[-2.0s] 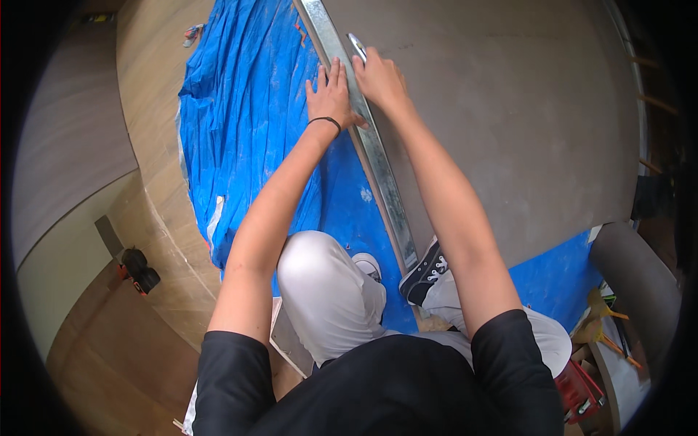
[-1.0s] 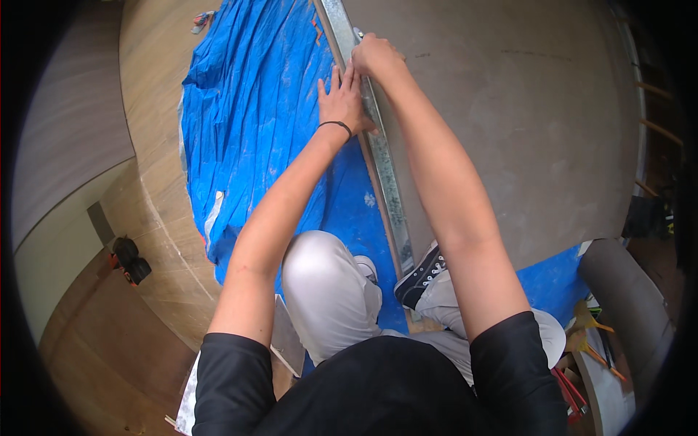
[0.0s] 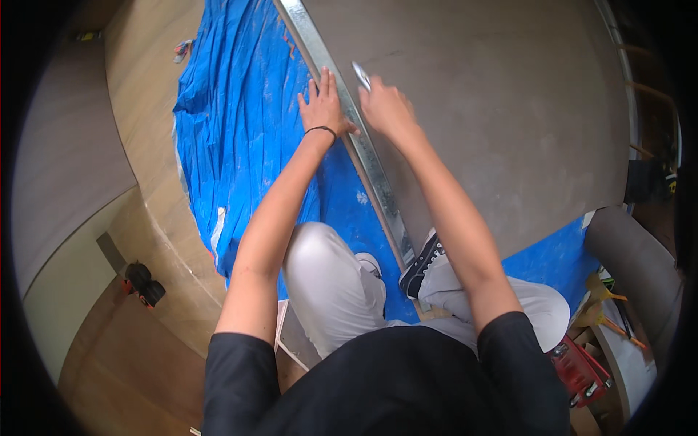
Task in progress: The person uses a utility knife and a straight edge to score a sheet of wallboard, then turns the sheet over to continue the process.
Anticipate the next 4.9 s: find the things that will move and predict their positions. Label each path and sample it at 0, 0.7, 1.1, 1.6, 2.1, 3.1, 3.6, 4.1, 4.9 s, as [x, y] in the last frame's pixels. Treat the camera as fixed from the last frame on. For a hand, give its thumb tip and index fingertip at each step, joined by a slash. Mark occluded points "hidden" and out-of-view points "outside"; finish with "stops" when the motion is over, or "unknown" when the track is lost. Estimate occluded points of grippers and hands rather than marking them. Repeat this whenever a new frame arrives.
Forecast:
silver utility knife: [363, 77] [329, 47] [341, 72] [375, 102] [366, 115] [408, 205] [410, 197] [409, 197] [390, 163]
long metal straight edge: [347, 109] [341, 111] [346, 115] [348, 109] [348, 110] [348, 130] [351, 131] [354, 140] [347, 155]
left hand: [354, 133]/[330, 73] [351, 135]/[333, 75] [352, 130]/[332, 73] [354, 133]/[330, 71] [354, 129]/[330, 70] [352, 126]/[329, 67] [352, 129]/[347, 92] [358, 155]/[344, 95] [340, 135]/[328, 82]
right hand: [361, 94]/[374, 93] [325, 67]/[341, 59] [338, 86]/[352, 79] [372, 116]/[385, 117] [365, 128]/[377, 127] [399, 224]/[412, 218] [395, 213]/[416, 201] [395, 215]/[414, 203] [325, 30]/[332, 28]

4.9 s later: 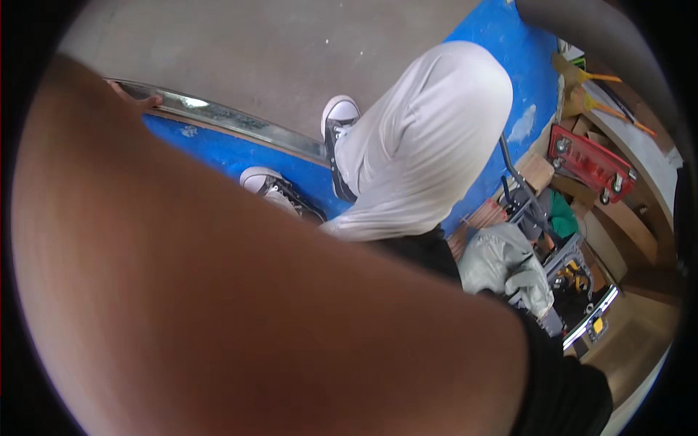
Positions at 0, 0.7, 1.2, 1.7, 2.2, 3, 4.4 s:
silver utility knife: [200, 76] [151, 73] [157, 75] [152, 71] [279, 122] [154, 75] [159, 72]
long metal straight edge: [174, 102] [160, 86] [159, 81] [160, 87] [162, 88] [153, 82] hidden
left hand: [153, 96]/[110, 76] [159, 84]/[124, 67] [164, 87]/[127, 67] [157, 87]/[126, 68] [178, 94]/[125, 69] [165, 83]/[125, 68] unknown
right hand: [67, 63]/[76, 49] [157, 85]/[164, 70] [163, 87]/[171, 72] [160, 82]/[168, 67] [276, 124]/[281, 111] [162, 84]/[165, 68] [161, 80]/[169, 70]

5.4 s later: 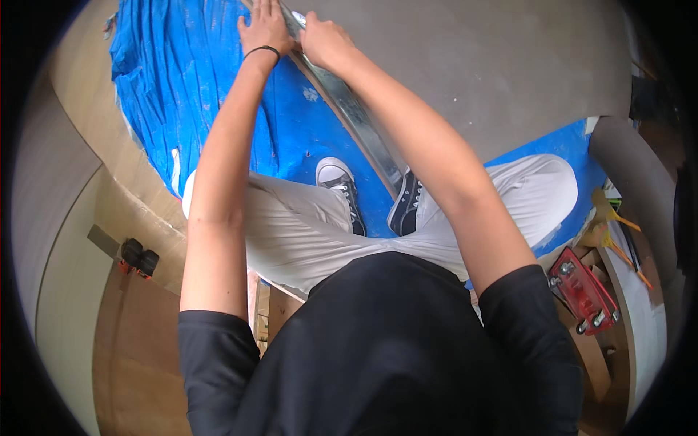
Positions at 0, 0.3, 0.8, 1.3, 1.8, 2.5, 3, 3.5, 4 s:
silver utility knife: [300, 20] [323, 44] [377, 109] [309, 20] [316, 32] [354, 70] [310, 26] [309, 24] [388, 145]
left hand: [291, 39]/outside [307, 47]/outside [306, 49]/outside [302, 36]/outside [305, 41]/outside [308, 51]/outside [300, 35]/outside [304, 37]/outside [308, 53]/outside
right hand: [302, 32]/[315, 26] [326, 60]/[333, 52] [376, 121]/[385, 115] [309, 30]/[320, 27] [316, 43]/[327, 37] [351, 81]/[361, 77] [310, 36]/[322, 31] [309, 38]/[321, 32] [390, 156]/[398, 148]

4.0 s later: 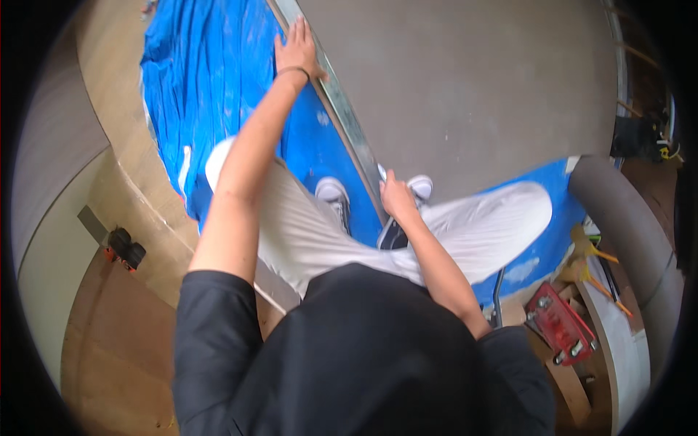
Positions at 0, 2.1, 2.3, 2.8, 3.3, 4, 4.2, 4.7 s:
silver utility knife: [383, 174] [371, 109] [344, 69] [331, 62] [346, 89] [379, 139] [367, 116] [366, 116]
long metal straight edge: [320, 68] [318, 62] [319, 64] [318, 63] [322, 65] [324, 67] [317, 65] [325, 88]
left hand: [324, 82]/[307, 25] [322, 76]/[306, 18] [324, 77]/[306, 19] [322, 72]/[307, 21] [326, 80]/[308, 22] [325, 80]/[308, 22] [322, 79]/[306, 21] [339, 124]/[327, 73]
right hand: [383, 184]/[391, 178] [369, 123]/[379, 121] [342, 81]/[352, 78] [334, 77]/[342, 72] [346, 103]/[354, 99] [370, 154]/[385, 145] [357, 132]/[378, 116] [353, 133]/[375, 116]

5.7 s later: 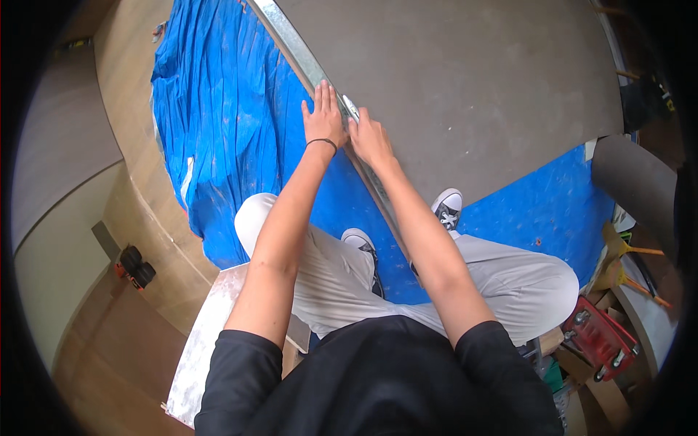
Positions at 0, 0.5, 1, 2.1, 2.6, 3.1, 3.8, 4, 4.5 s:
silver utility knife: [351, 109] [348, 105] [350, 105] [446, 151] [404, 235] [406, 236] [402, 238] stops
long metal straight edge: [328, 100] [333, 102] [340, 112] [341, 128] [336, 120] [326, 118] [333, 120] [322, 119] [321, 120]
left hand: [346, 121]/[330, 86] [345, 117]/[330, 87] [348, 116]/[333, 84] [350, 136]/[327, 82] [348, 136]/[323, 82] unknown
right hand: [351, 121]/[359, 118] [348, 116]/[357, 112] [350, 119]/[360, 113] [438, 158]/[447, 156] [394, 242]/[412, 233] [398, 243]/[413, 235] [398, 246]/[410, 236] stops

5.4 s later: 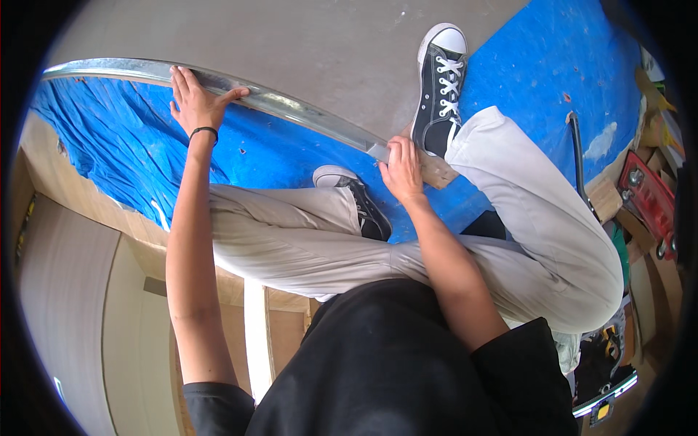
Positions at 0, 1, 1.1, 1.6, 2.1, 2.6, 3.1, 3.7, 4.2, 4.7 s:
silver utility knife: [381, 153] [385, 151] [384, 152] [389, 148] [391, 146] [389, 145] [389, 144] [386, 144] [380, 117] [212, 53]
long metal straight edge: [218, 85] [221, 84] [225, 80] [237, 81] [246, 74] [239, 80] [236, 78] [244, 75] [235, 81] [234, 75]
right hand: [382, 163]/[389, 147] [386, 161]/[390, 145] [387, 161]/[391, 145] [384, 156]/[393, 141] [385, 154]/[394, 137] [383, 151]/[391, 136] [383, 151]/[391, 135] [381, 151]/[390, 135] [368, 126]/[382, 111] [219, 63]/[232, 51]

